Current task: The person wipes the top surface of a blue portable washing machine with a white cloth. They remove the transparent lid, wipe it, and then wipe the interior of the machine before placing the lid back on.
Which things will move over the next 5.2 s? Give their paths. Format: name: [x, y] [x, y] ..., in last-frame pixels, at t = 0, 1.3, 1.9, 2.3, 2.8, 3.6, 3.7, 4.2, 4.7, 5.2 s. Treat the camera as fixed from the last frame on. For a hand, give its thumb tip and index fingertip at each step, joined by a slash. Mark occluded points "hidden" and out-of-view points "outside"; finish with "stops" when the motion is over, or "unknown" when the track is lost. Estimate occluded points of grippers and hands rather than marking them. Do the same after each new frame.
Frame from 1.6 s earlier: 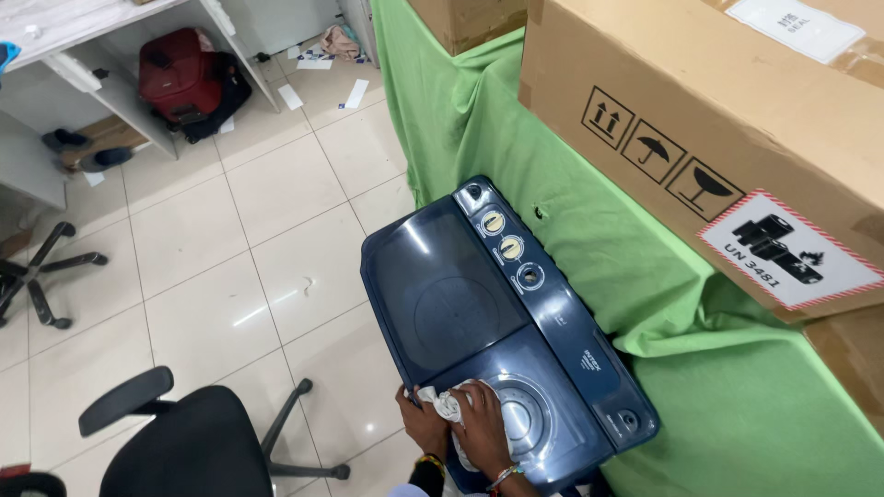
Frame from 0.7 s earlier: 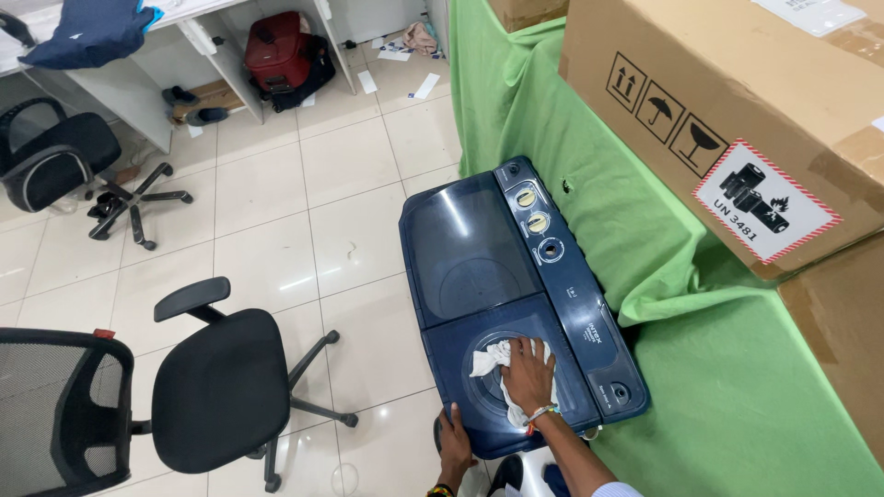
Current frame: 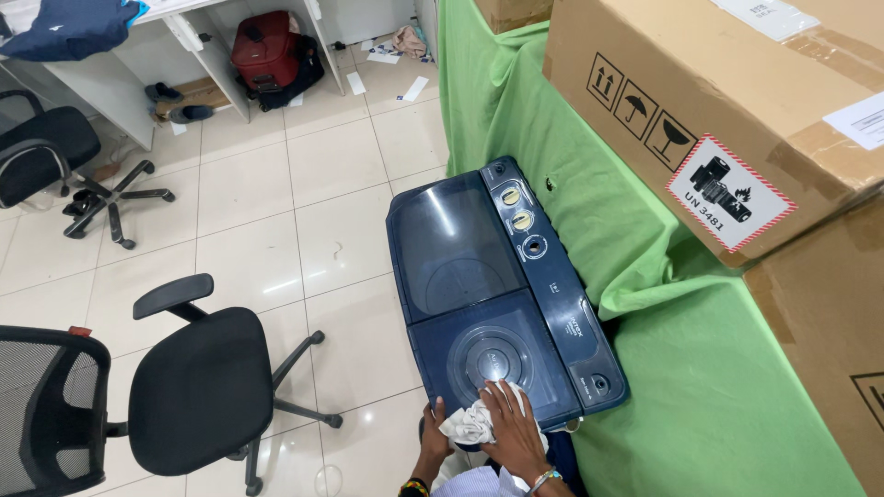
white cloth: [483, 420] [469, 384] [503, 412] [514, 426] [510, 405] [499, 393] [499, 392] [503, 389] stops
left hand: [439, 397]/[430, 400] [460, 395]/[423, 363] [484, 413]/[494, 371] [483, 419]/[491, 380] [456, 399]/[450, 367] [508, 414]/[481, 351] [508, 411]/[479, 352] [503, 414]/[480, 378] [503, 416]/[499, 387] [481, 406]/[483, 394]
right hand: [485, 445]/[481, 388] [451, 389]/[446, 366] [496, 408]/[496, 378] [507, 439]/[526, 387] [524, 402]/[547, 367] [520, 410]/[513, 374] [521, 410]/[513, 374] [524, 389]/[529, 355] [499, 401]/[510, 365] [485, 412]/[495, 367]

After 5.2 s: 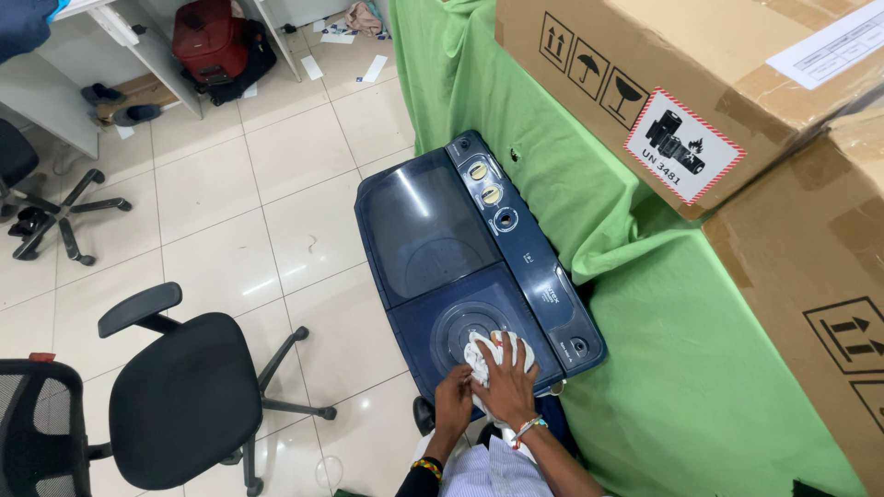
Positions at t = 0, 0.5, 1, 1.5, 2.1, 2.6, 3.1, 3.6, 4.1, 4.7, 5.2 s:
white cloth: [495, 362] [528, 358] [486, 346] [505, 359] [494, 393] [535, 314] [493, 226] [505, 248] [503, 229] [500, 231] [486, 260]
left hand: [469, 379]/[470, 367] [458, 372]/[465, 367] [449, 353]/[458, 370] [457, 374]/[461, 373] [470, 332]/[464, 308] [458, 327]/[454, 303] stops
right hand: [473, 384]/[479, 339] [513, 365]/[525, 337] [469, 358]/[483, 328] [485, 356]/[514, 342] [481, 394]/[509, 383] [516, 311]/[529, 284] [472, 229]/[474, 202] [488, 250]/[490, 222] [488, 233]/[497, 212] [483, 230]/[498, 211] [470, 262]/[482, 242]

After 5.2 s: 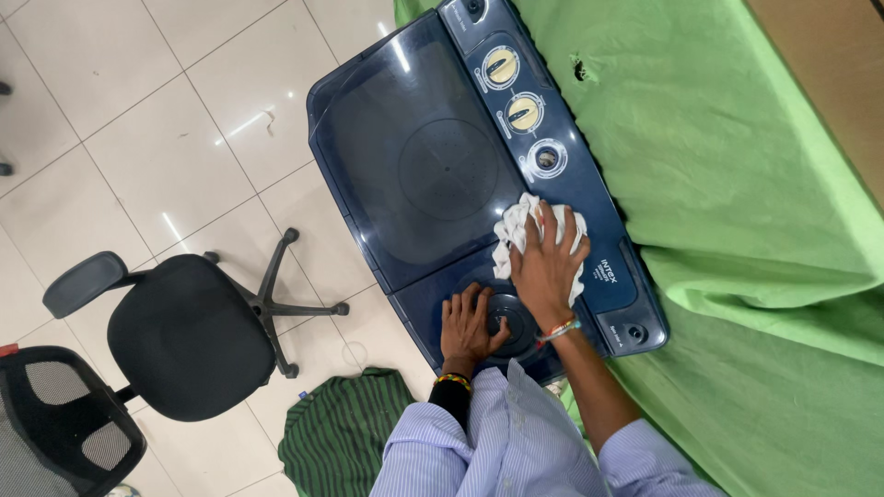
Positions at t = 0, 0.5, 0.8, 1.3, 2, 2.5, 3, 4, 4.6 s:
white cloth: [539, 246] [495, 230] [501, 282] [505, 333] [457, 388] [439, 362] [397, 301] [346, 205] [388, 308]
left hand: [505, 320]/[488, 290] [504, 322]/[486, 291] [506, 331]/[485, 301] [447, 339]/[424, 320] [421, 348]/[412, 323] [407, 347]/[398, 327] [379, 305]/[368, 289] [321, 200]/[325, 193] [371, 302]/[373, 286]
right hand: [514, 247]/[532, 216] [471, 236]/[477, 202] [483, 293]/[485, 261] [492, 336]/[507, 307] [440, 396]/[437, 365] [416, 354]/[413, 330] [373, 296]/[363, 273] [309, 201]/[309, 176] [359, 301]/[361, 275]

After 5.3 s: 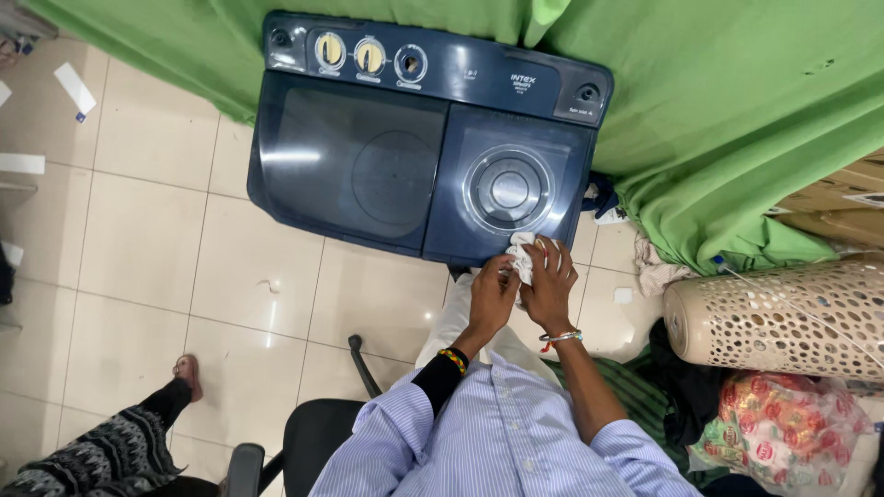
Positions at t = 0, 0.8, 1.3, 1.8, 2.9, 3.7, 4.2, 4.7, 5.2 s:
white cloth: [525, 262] [545, 182] [479, 181] [510, 198] [515, 192] [529, 171] [543, 183] [521, 180] [509, 186]
left hand: [517, 271]/[512, 256] [490, 187]/[483, 170] [465, 206]/[443, 200] [506, 221]/[486, 218] [527, 230]/[506, 231] [546, 214]/[523, 202] [550, 229]/[520, 216] [533, 214]/[476, 202] [513, 222]/[471, 199]
right hand: [524, 284]/[527, 244] [543, 197]/[535, 161] [469, 196]/[448, 175] [511, 220]/[479, 180] [535, 222]/[491, 181] [553, 208]/[507, 160] [563, 219]/[532, 170] [539, 205]/[499, 165] [510, 210]/[469, 173]

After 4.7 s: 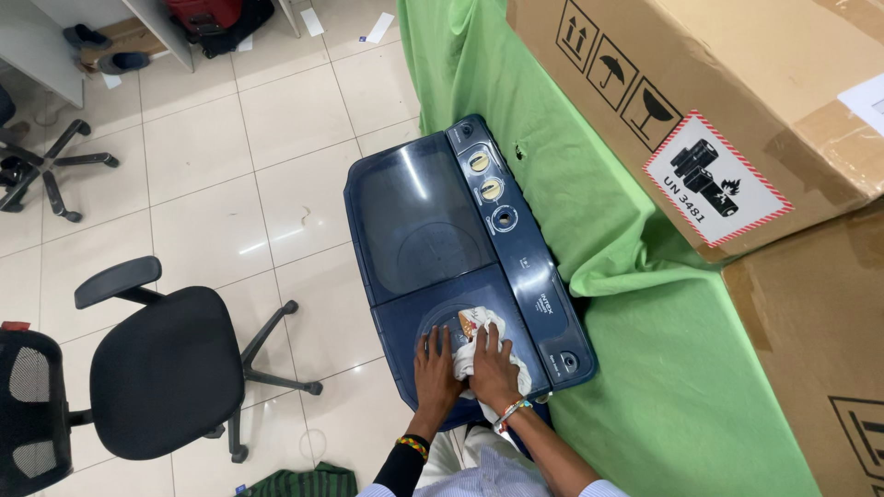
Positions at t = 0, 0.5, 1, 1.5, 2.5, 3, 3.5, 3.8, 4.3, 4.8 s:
white cloth: [485, 353] [476, 348] [470, 351] [487, 372] [477, 354] [481, 373] [474, 347] [470, 346] [473, 359] [479, 366]
left hand: [466, 383]/[444, 328] [450, 370]/[445, 323] [434, 347]/[439, 325] [450, 375]/[439, 325] [438, 348]/[442, 340] [442, 391]/[440, 357] [434, 375]/[428, 335] [429, 365]/[431, 319] [461, 396]/[435, 342] [466, 380]/[446, 324]
right hand: [474, 382]/[484, 328] [459, 361]/[467, 310] [447, 372]/[465, 308] [475, 407]/[485, 347] [464, 378]/[474, 318] [480, 392]/[489, 348] [474, 345]/[470, 313] [465, 334]/[460, 310] [476, 369]/[460, 333] [496, 394]/[494, 352]

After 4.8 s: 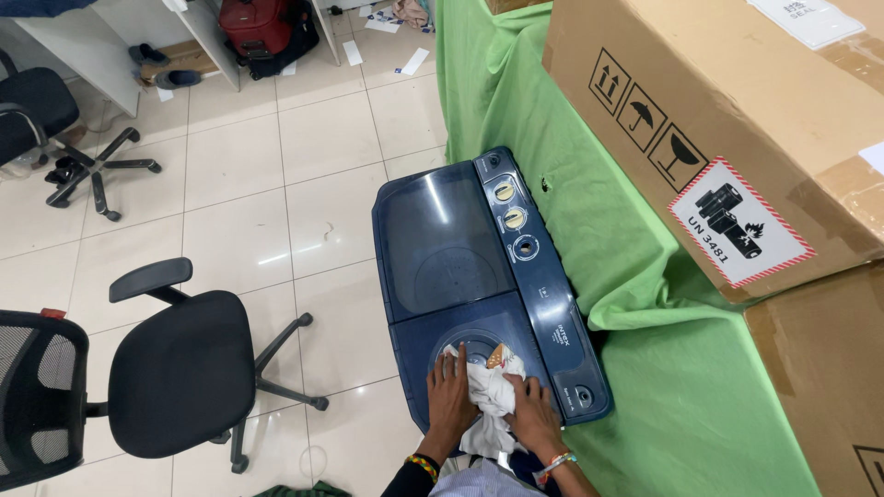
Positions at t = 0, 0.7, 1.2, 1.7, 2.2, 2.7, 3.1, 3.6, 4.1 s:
white cloth: [490, 391] [493, 340] [491, 347] [496, 361] [499, 383] [503, 368] [499, 349] [480, 355] [494, 390]
left hand: [477, 404]/[461, 345] [474, 347]/[469, 310] [487, 371]/[462, 324] [490, 402]/[471, 333] [497, 403]/[487, 341] [504, 389]/[496, 340] [493, 365]/[485, 333] [471, 370]/[463, 336] [484, 391]/[473, 349]
right hand: [506, 421]/[506, 377] [488, 338]/[482, 313] [492, 358]/[483, 319] [498, 355]/[495, 331] [510, 405]/[517, 366] [513, 389]/[515, 350] [499, 367]/[504, 326] [487, 371]/[485, 332] [504, 414]/[510, 362]

